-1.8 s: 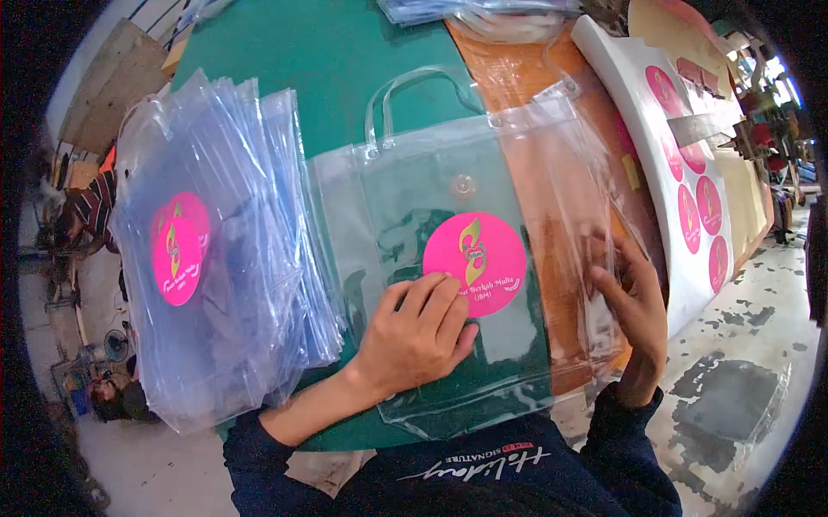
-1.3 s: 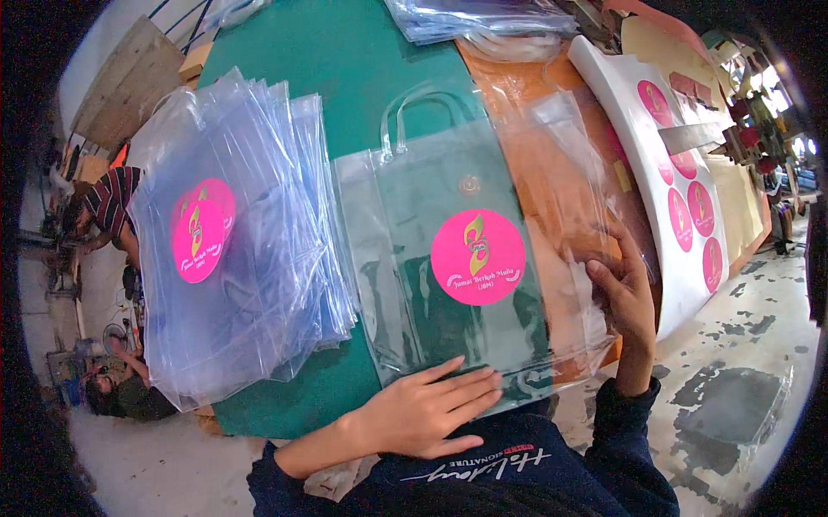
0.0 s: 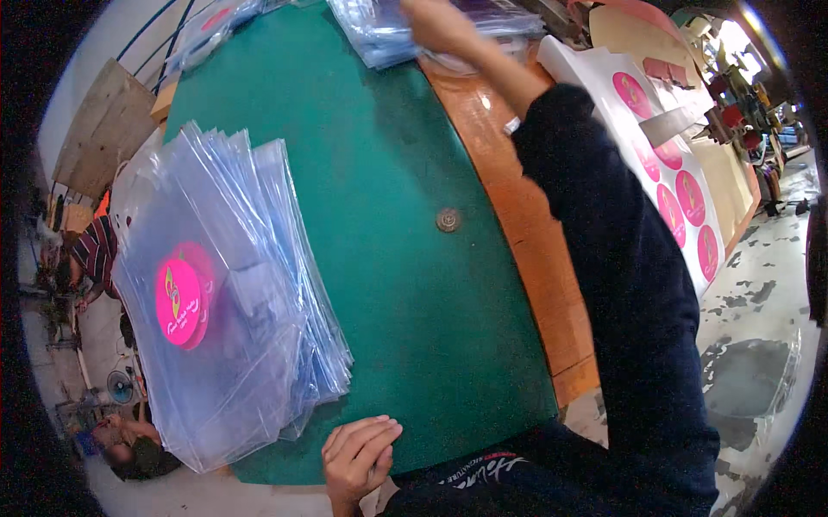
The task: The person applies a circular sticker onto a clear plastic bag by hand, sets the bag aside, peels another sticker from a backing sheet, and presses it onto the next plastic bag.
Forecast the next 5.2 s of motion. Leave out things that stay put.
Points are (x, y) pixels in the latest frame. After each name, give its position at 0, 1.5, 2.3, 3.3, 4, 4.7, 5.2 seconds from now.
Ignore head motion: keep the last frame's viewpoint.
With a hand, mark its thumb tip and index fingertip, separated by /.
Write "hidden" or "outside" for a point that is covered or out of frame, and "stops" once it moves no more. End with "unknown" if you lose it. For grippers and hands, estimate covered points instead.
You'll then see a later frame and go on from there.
clear plastic bag with handles: (446, 23) (460, 284) (462, 294) stops
left hand: (389, 437)/(397, 426) (475, 461)/(474, 417) (481, 450)/(490, 408) (414, 451)/(417, 444) (423, 441)/(426, 431) (421, 475)/(425, 467) (442, 474)/(422, 444)
right hand: (405, 26)/(408, 21) (484, 449)/(480, 412) (599, 296)/(611, 270) (644, 348)/(614, 365) (565, 373)/(555, 394) (717, 338)/(663, 388) (634, 137)/(602, 121)

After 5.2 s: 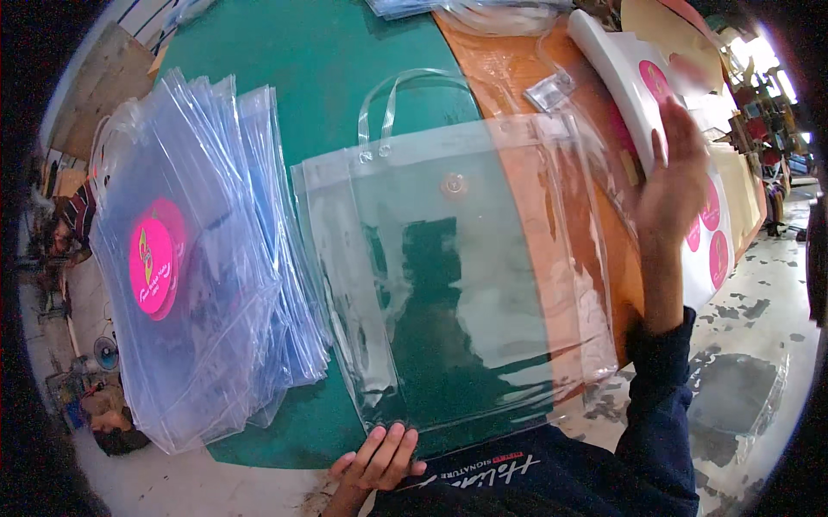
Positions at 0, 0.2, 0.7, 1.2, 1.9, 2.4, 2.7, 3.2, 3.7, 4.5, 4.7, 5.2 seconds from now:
white sticker backing sheet: (647, 129) (647, 129) (647, 129) (647, 129) (687, 183) (687, 187) (684, 188) (683, 191) (681, 188) stops
left hand: (425, 464)/(406, 430) (423, 465)/(406, 433) (424, 459)/(404, 431) (407, 479)/(401, 456) (702, 316)/(680, 267) (679, 266)/(683, 261) (683, 267)/(685, 259) (683, 269)/(687, 263) (681, 270)/(684, 264) (692, 282)/(688, 267) stops
right hand: (667, 125)/(632, 103) (555, 277)/(470, 301) (562, 171)/(524, 168) (709, 324)/(681, 354) (677, 281)/(691, 254) (699, 278)/(704, 257) (690, 271)/(698, 250) (690, 271)/(697, 253) (687, 268)/(693, 252) (690, 276)/(697, 257) (692, 274)/(698, 256) (692, 259)/(693, 255)

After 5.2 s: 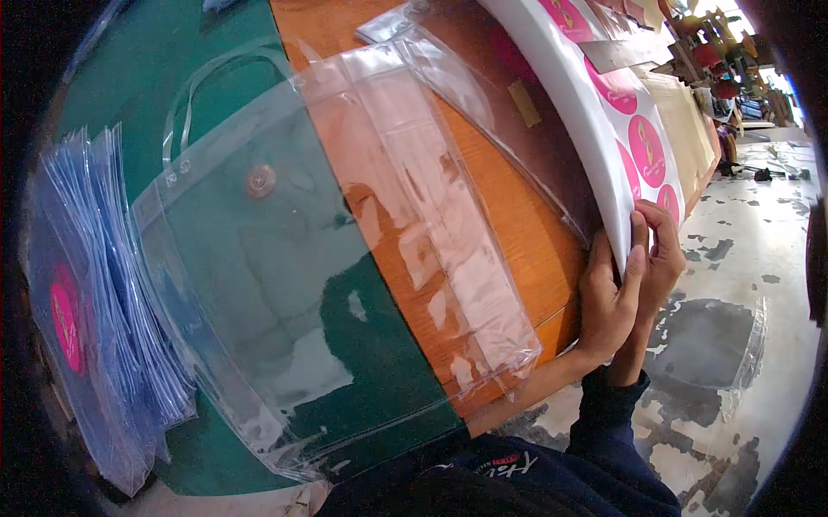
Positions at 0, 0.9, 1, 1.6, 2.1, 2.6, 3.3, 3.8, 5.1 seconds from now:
white sticker backing sheet: (602, 119) (599, 116) (600, 116) (595, 111) (595, 113) (596, 113) (606, 122) (607, 132) (560, 83)
round pink sticker: (629, 173) (623, 167) (625, 169) (613, 161) (612, 162) (625, 170) (672, 157) (735, 182) (228, 328)
left hand: (637, 246)/(626, 216) (633, 248)/(623, 218) (633, 248)/(622, 217) (636, 251)/(615, 211) (627, 250)/(608, 216) (615, 249)/(606, 219) (614, 243)/(602, 214) (640, 321)/(620, 255) (198, 341)/(227, 257)
right hand: (635, 211)/(637, 206) (629, 219)/(633, 203) (624, 217)/(628, 202) (632, 199)/(629, 204) (634, 196)/(628, 201) (649, 182)/(640, 184) (708, 156)/(696, 152) (754, 180)/(748, 166) (343, 297)/(342, 279)

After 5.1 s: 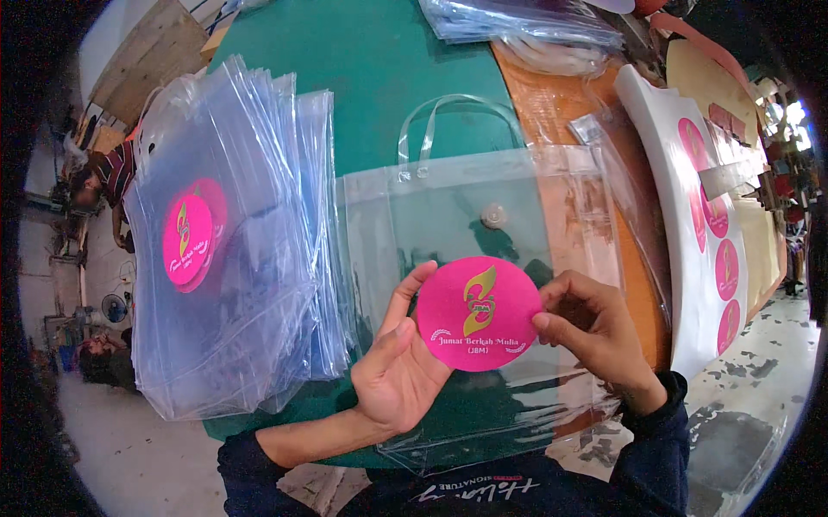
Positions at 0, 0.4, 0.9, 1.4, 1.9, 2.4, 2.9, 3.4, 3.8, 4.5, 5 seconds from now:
round pink sticker: (479, 314) (488, 305) (496, 309) (498, 310) (502, 308) (552, 266) (620, 209) (628, 204) (667, 204) (682, 204) (682, 203)
left hand: (407, 316)/(431, 259) (428, 326)/(435, 270) (446, 327)/(442, 283) (450, 325)/(445, 278) (445, 324)/(441, 286) (439, 324)/(432, 282) (505, 454)/(536, 371) (507, 476)/(569, 413) unknown
right hand: (529, 319)/(526, 307) (541, 307)/(542, 297) (549, 301)/(549, 291) (549, 295)/(550, 285) (554, 292)/(556, 288) (588, 259)/(588, 256) (633, 232)/(628, 217) (635, 233)/(630, 214) (663, 229)/(651, 207) (675, 230)/(666, 208) (673, 230)/(664, 208)

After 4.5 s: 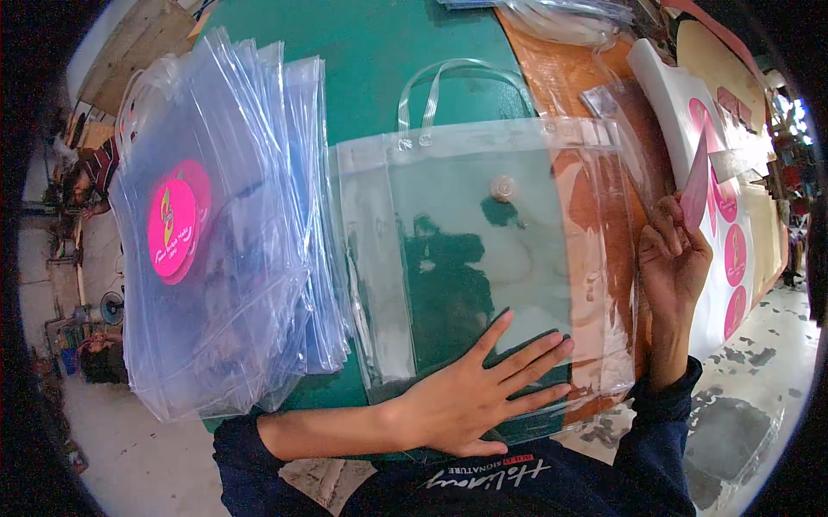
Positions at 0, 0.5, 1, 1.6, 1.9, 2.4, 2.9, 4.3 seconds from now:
round pink sticker: (697, 185) (698, 183) (698, 184) (692, 187) (549, 276) (518, 278) stops
right hand: (690, 211)/(681, 187) (688, 211)/(678, 188) (691, 212)/(680, 186) (685, 211)/(673, 186) (603, 259)/(604, 258) (574, 269)/(574, 264) (573, 264)/(572, 262) (573, 261)/(574, 262)

